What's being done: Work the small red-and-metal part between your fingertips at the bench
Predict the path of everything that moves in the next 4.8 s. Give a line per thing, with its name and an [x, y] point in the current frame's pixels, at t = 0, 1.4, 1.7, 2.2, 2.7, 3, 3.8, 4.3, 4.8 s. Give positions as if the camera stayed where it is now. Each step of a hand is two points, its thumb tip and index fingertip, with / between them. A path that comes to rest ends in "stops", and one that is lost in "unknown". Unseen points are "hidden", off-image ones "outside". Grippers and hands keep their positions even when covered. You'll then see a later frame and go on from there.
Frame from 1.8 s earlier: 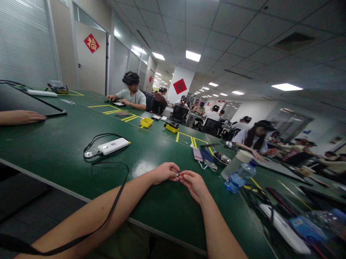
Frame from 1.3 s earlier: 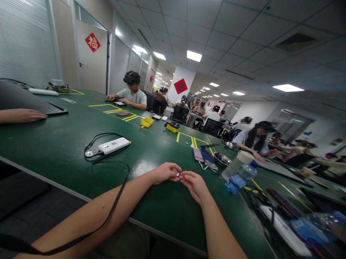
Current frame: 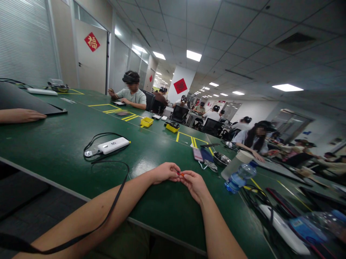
right hand: [184, 176]/[184, 174] [193, 168]/[184, 172] [188, 171]/[184, 172] [183, 176]/[183, 174] [190, 169]/[184, 173] [185, 174]/[183, 173] [184, 175]/[183, 173] [183, 176]/[183, 174] [195, 168]/[184, 173]

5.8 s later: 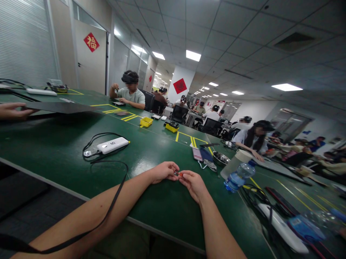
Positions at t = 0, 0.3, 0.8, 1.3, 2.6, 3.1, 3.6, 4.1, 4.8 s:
right hand: [183, 175]/[182, 173] [183, 176]/[181, 173] [182, 176]/[181, 173] [188, 169]/[183, 173] [183, 175]/[182, 173] stops

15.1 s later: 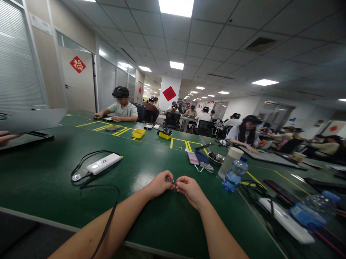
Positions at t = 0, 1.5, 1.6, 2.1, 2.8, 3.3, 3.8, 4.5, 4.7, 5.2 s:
left hand: [172, 187]/[173, 181] [174, 188]/[175, 183] [173, 187]/[175, 183] [174, 184]/[175, 183] [172, 184]/[176, 178] [172, 187]/[179, 178] [176, 180]/[175, 170] [171, 176]/[173, 177] [170, 176]/[171, 175] [170, 173]/[171, 175]
right hand: [177, 184]/[178, 183] [178, 187]/[177, 182] [178, 186]/[177, 181] [176, 186]/[176, 180] [174, 188]/[175, 186] [174, 190]/[170, 181] [177, 185]/[175, 179] [175, 182]/[174, 175] [174, 183]/[174, 177] [175, 183]/[173, 179]

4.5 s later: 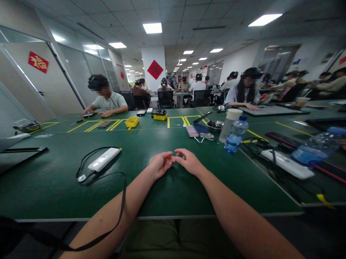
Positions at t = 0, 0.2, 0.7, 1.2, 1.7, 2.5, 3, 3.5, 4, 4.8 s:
small red-and-metal part: [170, 158] [172, 157] [171, 157] [170, 157] [169, 156] hidden hidden hidden hidden [179, 165]
left hand: [171, 154]/[174, 154] [170, 154]/[171, 153] [170, 151]/[171, 153] [163, 148]/[167, 153] [163, 146]/[172, 159] [175, 164]/[173, 164] [172, 163]/[171, 164] [125, 156]/[126, 158] [169, 162]/[173, 156] [177, 167]/[181, 157]
right hand: [176, 158]/[175, 152] [176, 159]/[174, 154] [176, 159]/[174, 156] [176, 160]/[174, 159] [176, 160]/[174, 160] [176, 159]/[175, 162] [179, 156]/[180, 162] [179, 157]/[180, 163] [179, 158]/[179, 163] [185, 162]/[179, 154]

